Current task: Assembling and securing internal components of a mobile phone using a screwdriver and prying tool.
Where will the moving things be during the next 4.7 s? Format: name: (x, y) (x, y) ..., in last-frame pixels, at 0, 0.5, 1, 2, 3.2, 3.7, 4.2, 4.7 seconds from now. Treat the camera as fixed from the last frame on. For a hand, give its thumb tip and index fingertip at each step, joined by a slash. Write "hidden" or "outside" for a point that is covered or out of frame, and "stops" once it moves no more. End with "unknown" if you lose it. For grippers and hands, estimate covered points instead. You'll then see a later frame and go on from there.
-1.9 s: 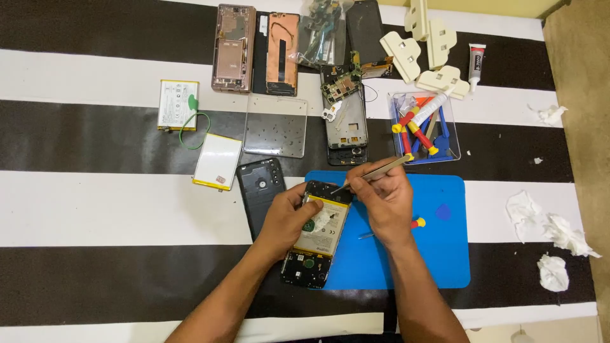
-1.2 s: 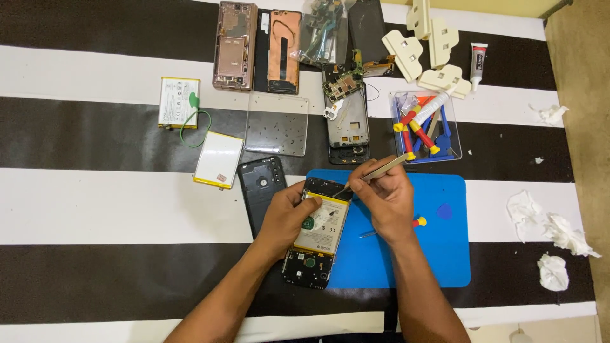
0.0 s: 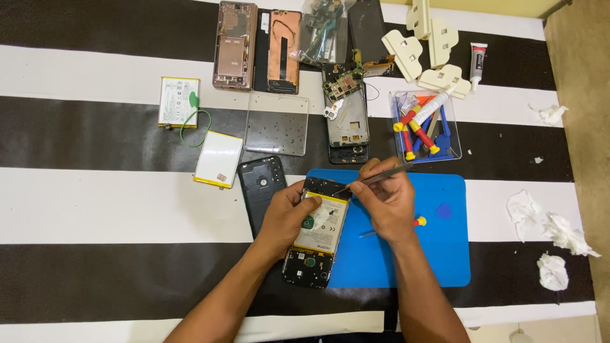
metal tweezers: (374, 178) (372, 187) (366, 198) (396, 162) (372, 176) stops
red and yellow precision screwdriver: (415, 223) (415, 223) (415, 223) (415, 223) (401, 209) (386, 183) (373, 190) (365, 197)
left hand: (321, 200)/(330, 196) (333, 201)/(330, 194) (329, 202)/(326, 192) (321, 196)/(316, 193) (324, 198)/(321, 189) stops
right hand: (351, 183)/(367, 179) (351, 187)/(365, 186) (342, 194)/(353, 197) (376, 171)/(397, 148) (392, 215)/(392, 202) (396, 179)/(413, 157) (385, 191)/(415, 165) (368, 199)/(395, 191)

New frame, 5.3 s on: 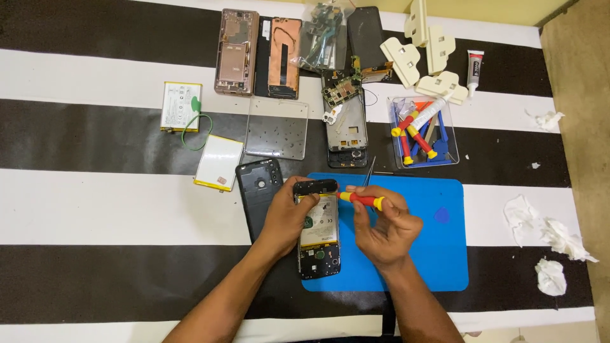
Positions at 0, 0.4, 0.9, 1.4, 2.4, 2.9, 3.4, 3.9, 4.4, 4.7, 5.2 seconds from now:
red and yellow precision screwdriver: (355, 197) (355, 197) (363, 198) (364, 198) (357, 198) (347, 212) (352, 212) (357, 218) (359, 216) (354, 226) (360, 215)
right hand: (355, 204)/(382, 191) (356, 200)/(385, 190) (368, 203)/(402, 198) (372, 201)/(408, 199) (361, 201)/(392, 197) (345, 216)/(353, 217) (346, 220)/(367, 221) (356, 223)/(366, 219) (354, 230)/(382, 228) (340, 243)/(371, 247) (362, 231)/(384, 226)

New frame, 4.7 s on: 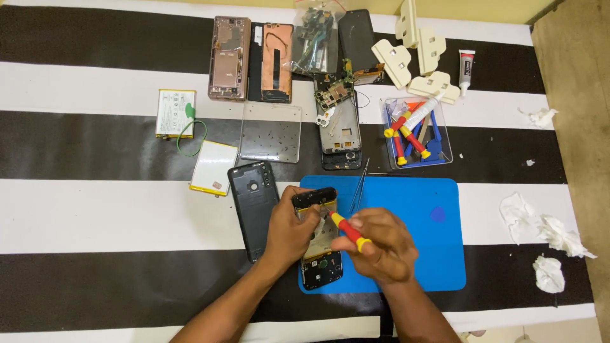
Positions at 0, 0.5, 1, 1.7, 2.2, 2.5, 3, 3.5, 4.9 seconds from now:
opened black phone with exposed battery: (318, 238) (317, 238) (319, 240) (321, 241) (324, 246) (324, 247) (322, 245) (321, 239) (217, 184)
red and yellow precision screwdriver: (345, 227) (352, 216) (350, 223) (352, 216) (349, 220) (347, 225) (341, 226) (383, 197) (298, 200)
left hand: (316, 206)/(313, 199) (312, 203)/(310, 197) (312, 201)/(312, 198) (315, 203)/(313, 199) (316, 211)/(317, 206) (317, 216)/(313, 209) (311, 218)/(303, 210) (311, 212)/(305, 203) (183, 156)/(186, 151)
right hand: (333, 245)/(363, 248) (355, 232)/(376, 226) (345, 227)/(358, 231) (352, 220)/(357, 219) (353, 219)/(350, 218) (351, 229)/(368, 227) (349, 234)/(360, 229) (404, 200)/(430, 199) (293, 199)/(306, 191)

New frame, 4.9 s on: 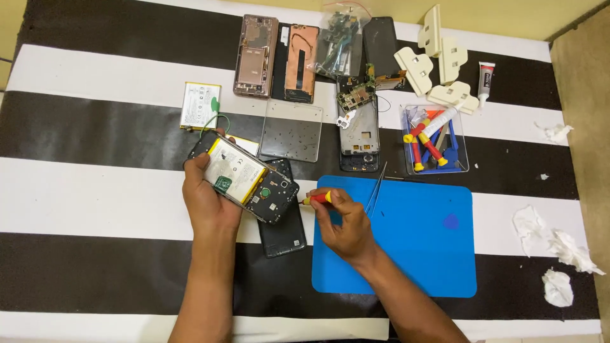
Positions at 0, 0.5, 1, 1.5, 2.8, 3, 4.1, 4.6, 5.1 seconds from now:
red and yellow precision screwdriver: (317, 198) (334, 193) (325, 195) (329, 194) (332, 191) (332, 191) (332, 190) (339, 190) (362, 240)
left hand: (211, 148)/(212, 144) (218, 148)/(218, 147) (213, 145)/(211, 144) (212, 147)/(211, 146) (202, 149)/(196, 149) (204, 151)/(195, 151) (205, 152)/(196, 153) (206, 152)/(197, 152) (214, 149)/(208, 146)
right hand: (312, 197)/(326, 190) (327, 195)/(345, 185) (316, 197)/(330, 188) (320, 196)/(334, 186) (322, 195)/(336, 184) (322, 196)/(336, 184) (320, 195)/(335, 183) (326, 193)/(343, 180) (368, 211)/(379, 203)

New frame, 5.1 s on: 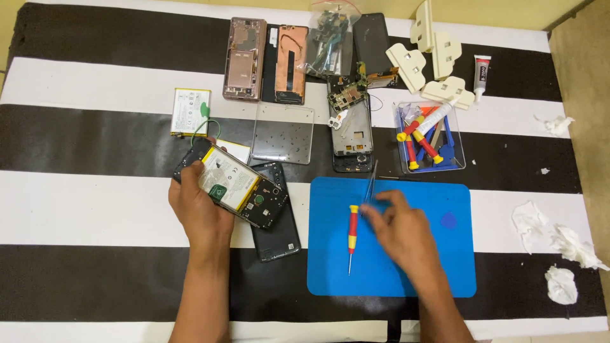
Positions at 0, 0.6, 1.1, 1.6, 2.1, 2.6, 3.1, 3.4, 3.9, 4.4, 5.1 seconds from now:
opened black phone with exposed battery: (231, 183) (221, 182) (222, 185) (230, 187) (232, 187) (278, 218) (317, 253) (314, 253) (313, 257) stops
metal tweezers: (370, 184) (364, 178) (315, 191) (310, 190) (313, 189) (370, 195) (397, 230) (396, 228) (394, 228) (393, 228) (390, 240)
left hand: (202, 155)/(196, 153) (190, 157)/(183, 158) (193, 153)/(192, 152) (204, 154)/(200, 154) (209, 155)/(206, 155) (269, 173)/(268, 169) (329, 218)/(336, 206) stops
right hand: (363, 212)/(375, 203) (352, 199)/(362, 194) (300, 194)/(300, 199) (294, 195)/(299, 205) (296, 195)/(300, 205) (346, 188)/(347, 189) (375, 217)/(376, 225) (374, 218)/(376, 224) (371, 218)/(374, 226) (371, 219)/(375, 226) (369, 222)/(366, 234)

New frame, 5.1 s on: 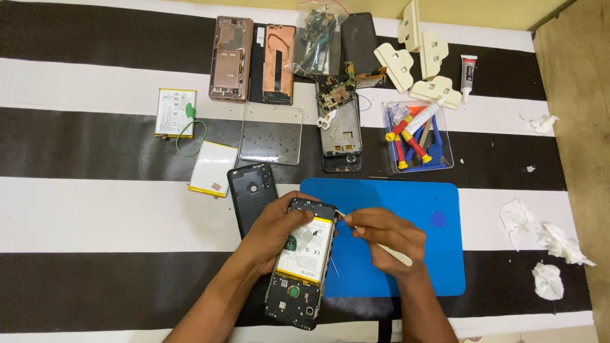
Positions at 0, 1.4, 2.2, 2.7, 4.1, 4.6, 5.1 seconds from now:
opened black phone with exposed battery: (302, 262) (306, 249) (255, 218) (303, 242) (313, 250) stops
metal tweezers: (376, 240) (376, 220) (354, 192) stops
red and yellow precision screwdriver: (333, 259) (333, 259) (333, 259) (391, 191) (355, 207) (365, 212) (370, 209)
left hand: (313, 217)/(322, 210) (320, 216)/(321, 208) (252, 176)/(255, 162) (311, 207)/(313, 196) (322, 214)/(322, 207) stops
right hand: (357, 222)/(353, 234) (352, 210)/(356, 213) (331, 222)/(339, 211) (386, 189)/(421, 162) (350, 210)/(360, 200) (354, 218)/(372, 206) (368, 210)/(390, 200)

